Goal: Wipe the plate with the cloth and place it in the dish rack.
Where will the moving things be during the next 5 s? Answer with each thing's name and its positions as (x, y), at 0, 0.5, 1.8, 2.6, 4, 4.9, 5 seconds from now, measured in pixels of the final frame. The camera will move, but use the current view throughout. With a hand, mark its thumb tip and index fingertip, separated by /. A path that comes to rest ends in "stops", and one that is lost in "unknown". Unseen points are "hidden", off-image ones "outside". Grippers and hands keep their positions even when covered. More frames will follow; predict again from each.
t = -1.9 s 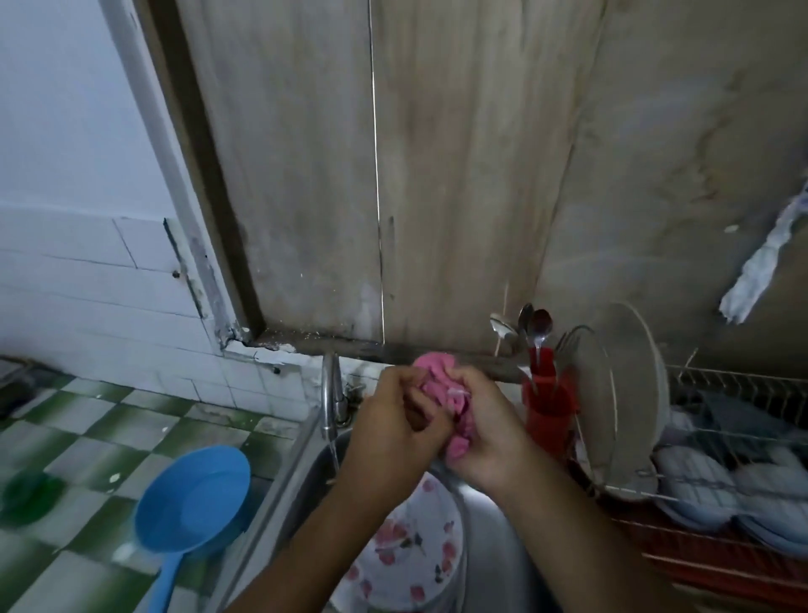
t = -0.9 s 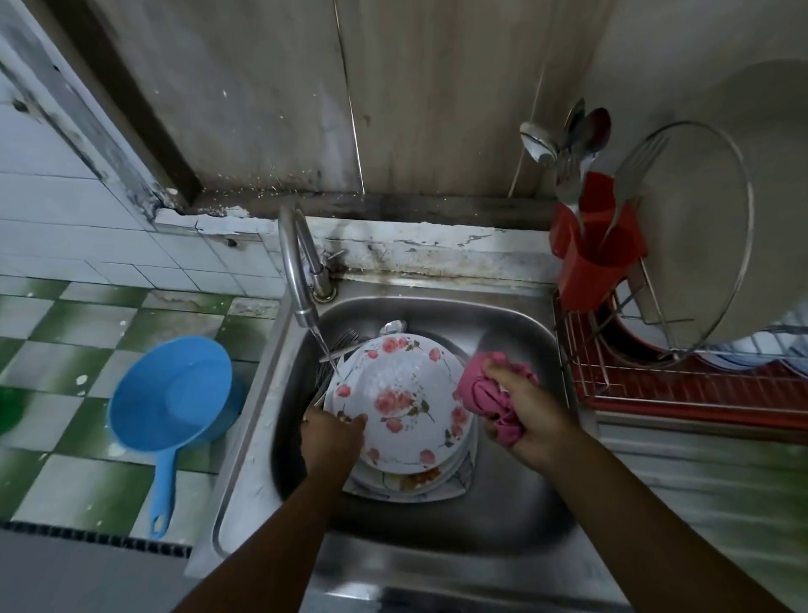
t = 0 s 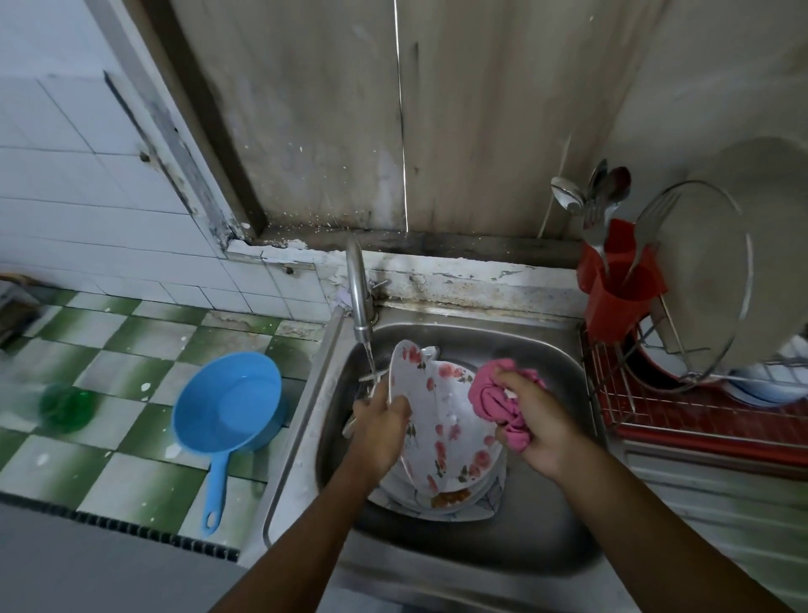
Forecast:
pink cloth: (500, 397) (547, 334) (514, 258) (511, 265) (496, 244) (467, 259) (456, 300)
white plate with rose pattern: (415, 415) (475, 303) (495, 329) (499, 310) (473, 326) (480, 276) (455, 254)
left hand: (407, 391)/(403, 370) (455, 304)/(459, 246) (476, 285)/(504, 267) (462, 264)/(483, 250) (449, 281)/(470, 264) (440, 252)/(464, 244) (414, 233)/(435, 210)
right hand: (493, 375)/(488, 378) (544, 314)/(551, 330) (512, 237)/(500, 242) (507, 258)/(509, 258) (495, 225)/(485, 225) (453, 250)/(439, 255) (438, 299)/(430, 294)

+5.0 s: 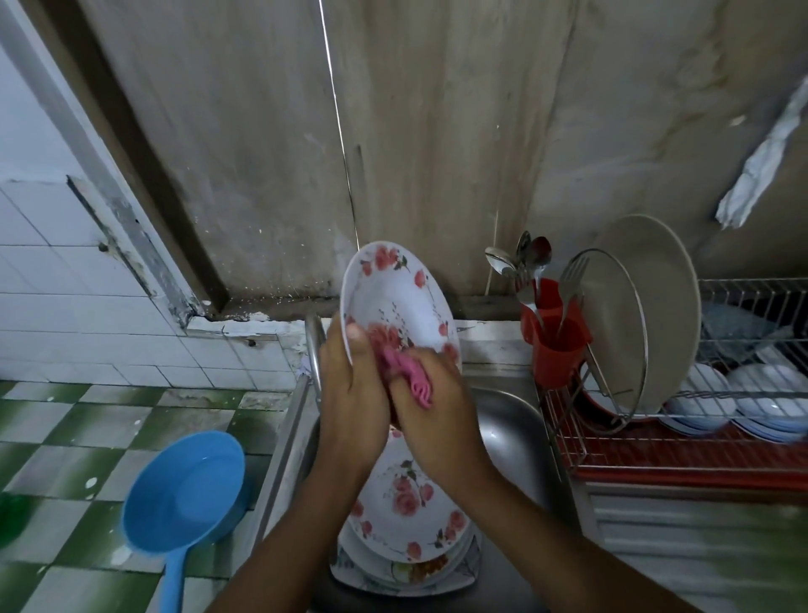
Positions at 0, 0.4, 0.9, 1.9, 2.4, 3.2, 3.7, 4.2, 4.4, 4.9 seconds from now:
pink cloth: (407, 368) (444, 286) (410, 395) (398, 299) (477, 370) (424, 335) (442, 339) (461, 328) (434, 280) (376, 336)
white plate with rose pattern: (398, 331) (434, 374) (383, 337) (414, 355) (362, 301) (397, 293) (376, 311) (386, 336) (400, 361) (380, 402)
left hand: (360, 316)/(378, 294) (399, 329)/(431, 317) (322, 309)/(353, 308) (375, 312)/(412, 319) (268, 287)/(309, 276) (371, 264)/(413, 288) (313, 278)/(347, 305) (324, 299)/(352, 324) (350, 307)/(372, 352) (338, 286)/(396, 324)
right hand: (389, 369)/(384, 364) (432, 280)/(427, 290) (396, 400)/(393, 379) (388, 297)/(376, 290) (487, 326)/(459, 346) (403, 372)/(410, 312) (429, 335)/(435, 331) (452, 296)/(446, 326) (420, 265)/(433, 296) (363, 364)/(361, 326)

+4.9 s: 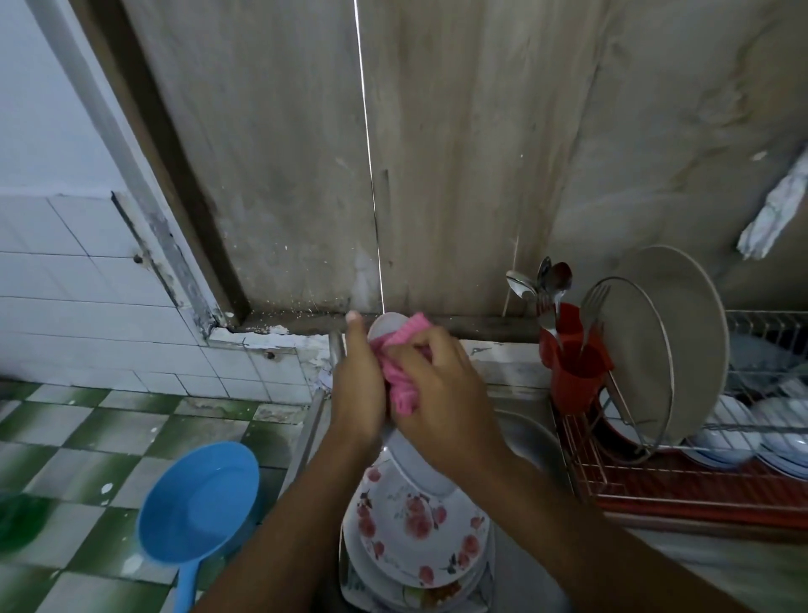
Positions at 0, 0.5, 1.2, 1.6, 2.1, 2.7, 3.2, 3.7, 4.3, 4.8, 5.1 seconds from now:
pink cloth: (401, 358) (432, 344) (433, 364) (482, 302) (419, 350) (588, 224) outside (773, 323) (764, 326) (741, 338) (748, 332)
white plate with rose pattern: (404, 423) (410, 372) (387, 319) (435, 373) (416, 314) (487, 238) outside (743, 314) (743, 310) (758, 305) (754, 308)
left hand: (367, 307)/(421, 346) (365, 319)/(375, 341) (323, 302)/(354, 320) (377, 308)/(398, 339) (378, 297)/(421, 327) (428, 143)/(461, 193) outside outside/(754, 260) (805, 275)/(743, 281) outside/(751, 316) outside/(753, 328)
right hand: (389, 385)/(386, 347) (423, 338)/(428, 333) (423, 365)/(431, 348) (476, 294)/(477, 315) (399, 391)/(398, 338) (578, 243)/(566, 200) outside (779, 296)/(740, 298) (766, 299)/(739, 297) (754, 315)/(708, 317) (745, 315)/(727, 314)

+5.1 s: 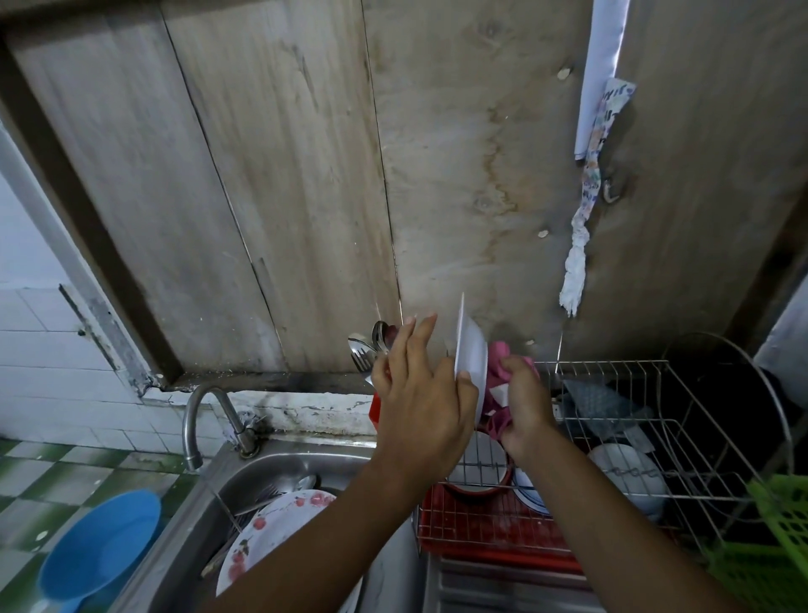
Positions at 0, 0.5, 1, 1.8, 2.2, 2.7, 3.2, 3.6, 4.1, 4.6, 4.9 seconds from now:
pink cloth: (500, 380) (488, 378) (376, 266) (305, 478) (325, 520) (333, 525) (326, 515) (331, 460) (332, 475) (344, 471) (281, 404)
white plate with rose pattern: (471, 360) (453, 381) (432, 382) (400, 384) stops
white plate with rose pattern: (278, 543) (278, 543) (278, 543) (278, 543) (286, 558) (277, 559) (253, 542) (259, 432) (271, 488) (257, 482) (236, 462)
left hand: (458, 371)/(451, 376) (443, 367)/(430, 359) (396, 321)/(386, 284) (275, 496)/(282, 494) (254, 573)/(222, 560) (233, 567)/(210, 560) (243, 526)/(249, 510) (249, 430)/(255, 396) (251, 481)/(271, 457) (253, 461)/(264, 429) (240, 423)/(263, 408)
right hand: (497, 366)/(484, 366) (485, 363)/(476, 367) (388, 237)/(366, 252) (292, 455)/(290, 470) (318, 498)/(322, 508) (325, 506)/(327, 515) (315, 496)/(320, 503) (327, 439)/(328, 449) (331, 452)/(328, 467) (347, 445)/(344, 461) (278, 393)/(277, 396)

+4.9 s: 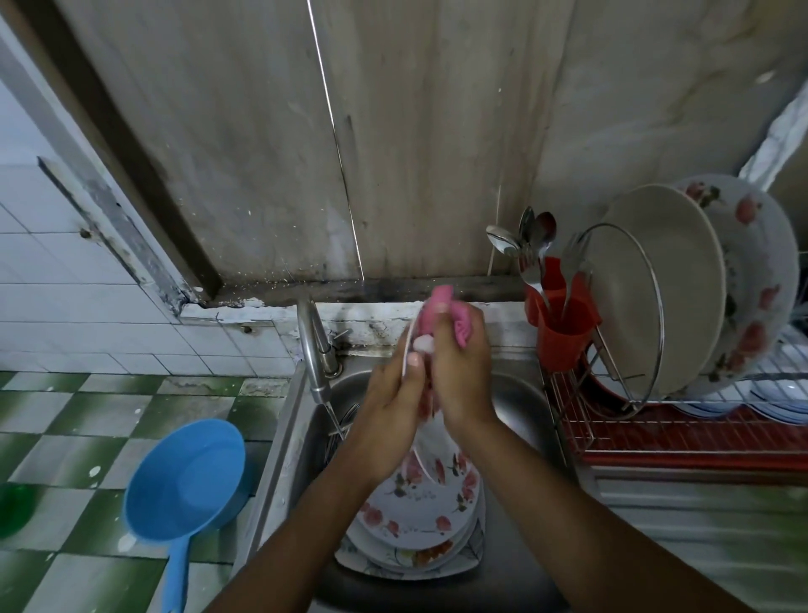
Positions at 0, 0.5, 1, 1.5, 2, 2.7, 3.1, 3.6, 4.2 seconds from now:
pink cloth: (444, 317) (452, 302) (457, 337) (429, 387) (439, 371) (412, 299) (445, 327) (400, 338) (404, 298)
white plate with rose pattern: (427, 394) (441, 382) (438, 370) (390, 300) (405, 310) (416, 367) (436, 378) (402, 319) (418, 366)
left hand: (419, 344)/(440, 323) (409, 329)/(436, 307) (399, 329)/(434, 323) (348, 294)/(365, 276) (360, 293)/(384, 289) (385, 319)/(418, 321) (395, 335)/(419, 312) (353, 301)/(376, 293) (377, 314)/(401, 300)
right hand: (442, 302)/(432, 307) (443, 289)/(441, 293) (449, 336)/(458, 333) (421, 381)/(426, 369) (429, 370)/(433, 353) (411, 286)/(397, 294) (437, 320)/(440, 324) (380, 335)/(378, 351) (396, 283)/(382, 293)

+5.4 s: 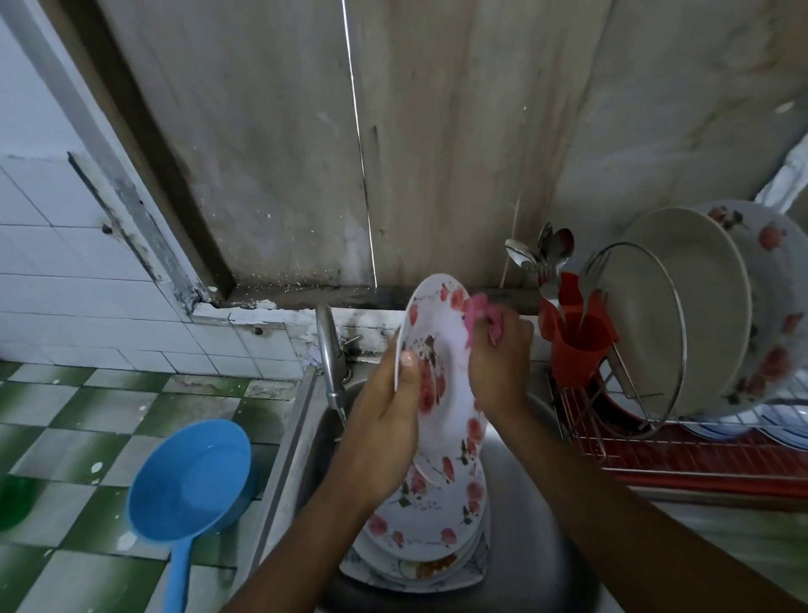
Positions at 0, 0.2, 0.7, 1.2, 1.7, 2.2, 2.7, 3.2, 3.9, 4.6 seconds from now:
pink cloth: (481, 317) (422, 303) (478, 386) (552, 269) (488, 343) (451, 356) (448, 280) (399, 341) (465, 303) (478, 357)
white plate with rose pattern: (439, 377) (422, 352) (374, 307) (455, 261) (406, 307) (383, 303) (423, 381) (416, 423) (437, 377) (393, 339)
left hand: (406, 347)/(427, 327) (405, 323)/(432, 303) (282, 292)/(322, 282) (396, 269)/(419, 272) (354, 264)/(381, 288) (333, 279)/(362, 297) (388, 321)/(399, 370) (358, 304)/(429, 334) (379, 315)/(390, 338) (325, 307)/(349, 325)
right hand: (484, 312)/(478, 312) (415, 296)/(403, 292) (485, 334)/(447, 345) (505, 270)/(532, 256) (472, 335)/(473, 340) (444, 348)/(441, 350) (436, 274)/(444, 293) (380, 335)/(385, 325) (464, 307)/(475, 306) (464, 356)/(469, 356)

